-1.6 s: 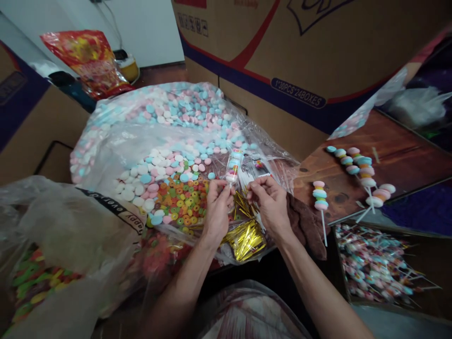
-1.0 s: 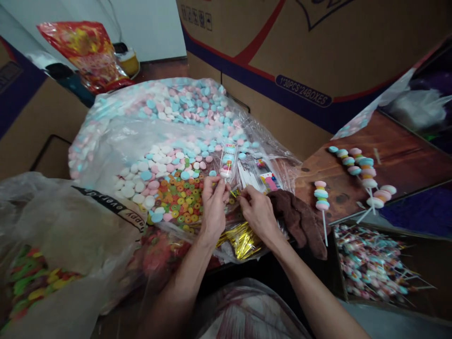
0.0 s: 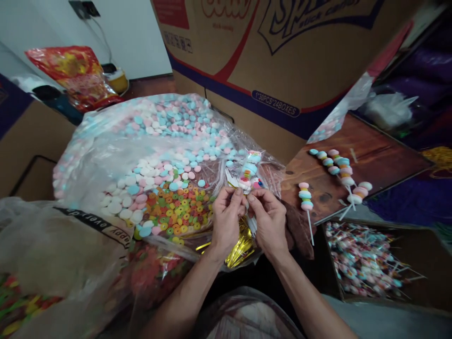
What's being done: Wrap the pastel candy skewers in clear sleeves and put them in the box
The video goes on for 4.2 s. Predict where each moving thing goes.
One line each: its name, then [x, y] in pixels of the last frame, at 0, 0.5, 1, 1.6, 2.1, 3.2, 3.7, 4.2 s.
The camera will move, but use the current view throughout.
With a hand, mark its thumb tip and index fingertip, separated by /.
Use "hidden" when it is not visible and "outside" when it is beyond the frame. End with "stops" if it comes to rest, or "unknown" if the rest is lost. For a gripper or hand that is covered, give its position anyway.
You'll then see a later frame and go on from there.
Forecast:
pastel candy skewer in clear sleeve: [249, 171] [270, 183] [274, 178] [294, 240] [351, 227] hidden hidden hidden
gold twist tie: [243, 193] [259, 203] [272, 203] hidden hidden hidden hidden hidden
brown cloth: [297, 226] [297, 226] [297, 226] [297, 226] [297, 226] [268, 208] [269, 207] [284, 217]
clear printed sleeve: hidden hidden hidden hidden hidden [255, 185] [261, 183] [282, 189]
left hand: [243, 189]/[240, 197] [261, 196]/[256, 202] [273, 199]/[267, 202] [298, 193]/[310, 215] [360, 254]/[365, 249] [252, 176]/[253, 173] [260, 177]/[258, 180] [280, 182]/[269, 181]
right hand: [248, 196]/[249, 198] [265, 203]/[266, 207] [283, 207]/[271, 203] [313, 210]/[308, 217] [345, 264]/[333, 263] [278, 215]/[277, 209] [285, 203]/[281, 197] [292, 190]/[293, 206]

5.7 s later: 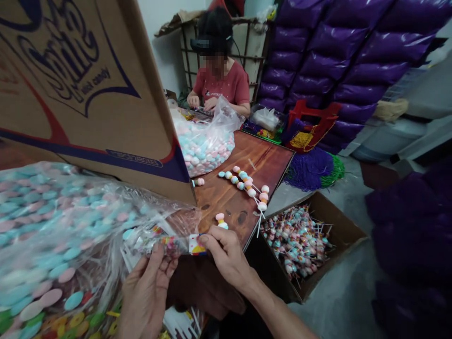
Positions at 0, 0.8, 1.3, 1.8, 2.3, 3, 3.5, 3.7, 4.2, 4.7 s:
clear printed sleeve: [177, 246] [171, 251] [171, 246] [168, 255] [163, 261] [161, 263] stops
pastel candy skewer: [197, 183] [207, 207] [216, 230] [186, 273] [187, 277] [175, 298] [167, 307] [155, 324] outside [174, 302]
left hand: [163, 243]/[162, 241] [156, 248]/[154, 248] [153, 245]/[156, 248] [150, 254]/[159, 257] [142, 258]/[155, 261] [143, 259]/[152, 261] [137, 258]/[146, 265] [139, 258]/[148, 263] [139, 257]/[151, 263] [145, 256]/[155, 256]
right hand: [204, 235]/[216, 254] [200, 186]/[196, 186] [231, 216]/[235, 204] [211, 253]/[224, 236] [211, 260]/[225, 243] [209, 273]/[220, 261] [206, 275]/[218, 267] [202, 288]/[204, 288] [197, 317]/[178, 338] [208, 275]/[218, 264]

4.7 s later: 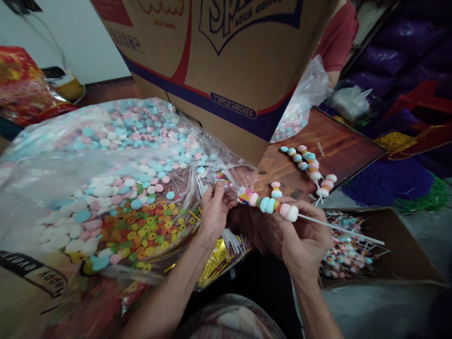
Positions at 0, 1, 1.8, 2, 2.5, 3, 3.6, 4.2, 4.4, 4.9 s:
clear printed sleeve: [230, 191] [222, 184] [222, 180] [220, 177] [222, 180] [222, 175] [224, 172] [220, 185] stops
pastel candy skewer: [273, 206] [245, 199] [238, 201] [236, 200] [236, 201] [234, 198] [236, 197] [234, 204] [233, 203] [228, 201]
left hand: [225, 180]/[224, 186] [227, 181]/[226, 185] [224, 181]/[231, 186] [229, 182]/[233, 185] [231, 184]/[233, 189] [229, 182]/[236, 187] [223, 179]/[232, 180] [226, 180]/[230, 192] [226, 181]/[230, 192] [228, 182]/[234, 189]
right hand: [276, 211]/[290, 206] [280, 216]/[277, 206] [254, 222]/[250, 227] [251, 217]/[246, 224] [255, 222]/[249, 224] [247, 219]/[244, 224] [253, 221]/[250, 226] [257, 222]/[253, 225] [255, 222]/[250, 227] [241, 222]/[237, 232]

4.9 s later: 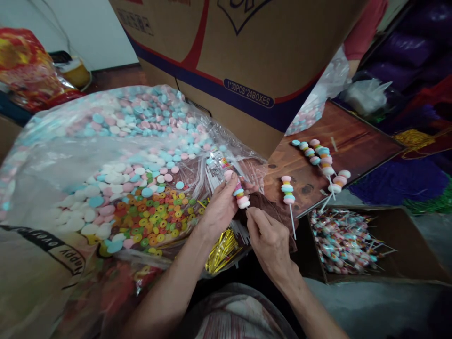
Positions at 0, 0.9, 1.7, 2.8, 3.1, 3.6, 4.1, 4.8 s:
clear printed sleeve: [230, 175] [232, 177] [234, 166] [227, 174] [224, 175] [191, 164] [171, 164] [216, 169]
pastel candy skewer: [239, 191] [235, 184] [236, 169] [227, 174] [224, 175] [191, 164] [171, 164] [216, 169]
left hand: [241, 172]/[245, 180] [242, 172]/[246, 181] [244, 175]/[255, 185] [241, 188]/[250, 195] [242, 196]/[255, 199] [193, 190]/[198, 197] [177, 186]/[175, 192] [215, 194]/[210, 193]
right hand: [252, 213]/[247, 222] [252, 206]/[244, 208] [250, 205]/[244, 210] [245, 216]/[243, 229] [243, 211]/[244, 225] [208, 210]/[207, 219] [213, 203]/[209, 201] [222, 193]/[226, 192]

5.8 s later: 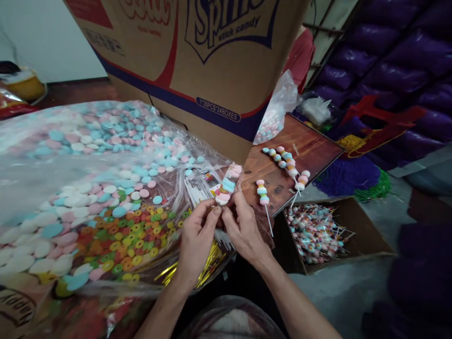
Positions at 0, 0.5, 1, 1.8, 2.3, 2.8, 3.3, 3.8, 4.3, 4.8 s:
clear printed sleeve: [228, 185] [224, 184] [221, 224] hidden hidden hidden hidden hidden hidden hidden
pastel candy skewer: [228, 185] [224, 184] [221, 224] hidden hidden hidden hidden hidden hidden hidden
pastel candy skewer: [302, 180] [302, 180] [302, 180] [302, 180] [299, 177] [293, 175] [282, 179] [280, 180] [283, 183] [286, 186]
pastel candy skewer: [291, 166] [291, 166] [291, 166] [291, 166] [291, 166] [291, 166] [272, 169] [266, 176] [266, 180] [266, 180]
pastel candy skewer: [277, 157] [277, 157] [277, 157] [277, 157] [277, 157] [277, 157] [266, 157] [264, 160] stops
pastel candy skewer: [285, 153] [285, 153] [285, 153] [285, 153] [285, 153] [285, 153] [275, 153] [269, 154] stops
left hand: [223, 209]/[220, 205] [224, 205]/[220, 206] [219, 191]/[233, 202] [242, 198]/[242, 196] [233, 185]/[237, 185] unknown
right hand: [225, 207]/[224, 209] [232, 212]/[218, 209] [244, 203]/[242, 212] [319, 215]/[314, 214] [290, 180]/[297, 174] [289, 182]/[289, 176] [283, 185]/[277, 178] [272, 185]/[272, 181] [287, 186]/[284, 181] [270, 202]/[269, 204]

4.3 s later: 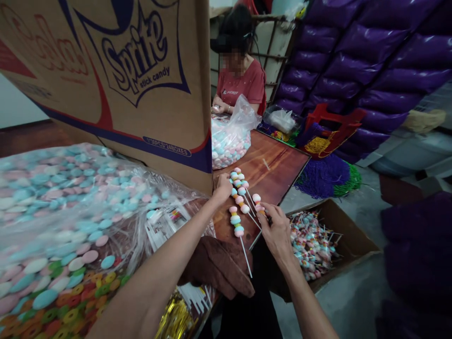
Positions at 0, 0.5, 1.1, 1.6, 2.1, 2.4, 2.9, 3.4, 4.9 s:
brown cloth: [219, 266] [219, 266] [219, 266] [219, 266] [219, 266] [219, 266] [219, 266] [207, 259] [255, 332]
pastel candy skewer: [236, 221] [236, 221] [236, 229] [234, 227] [232, 228] [231, 228] [233, 222] [229, 227] [229, 227]
left hand: [229, 180]/[234, 180] [232, 182]/[233, 180] [220, 210]/[225, 206] [219, 213]/[227, 216] [221, 214]/[228, 215] [223, 216]/[227, 223] [203, 213]/[211, 213] [194, 277]/[205, 252] [233, 283]/[246, 299]
right hand: [262, 211]/[259, 205] [246, 236]/[247, 237] [257, 247]/[249, 250] [252, 246]/[247, 248] [249, 245]/[245, 250] [244, 243]/[241, 252] [248, 236]/[245, 235] [209, 269]/[206, 251] [251, 287]/[253, 278]

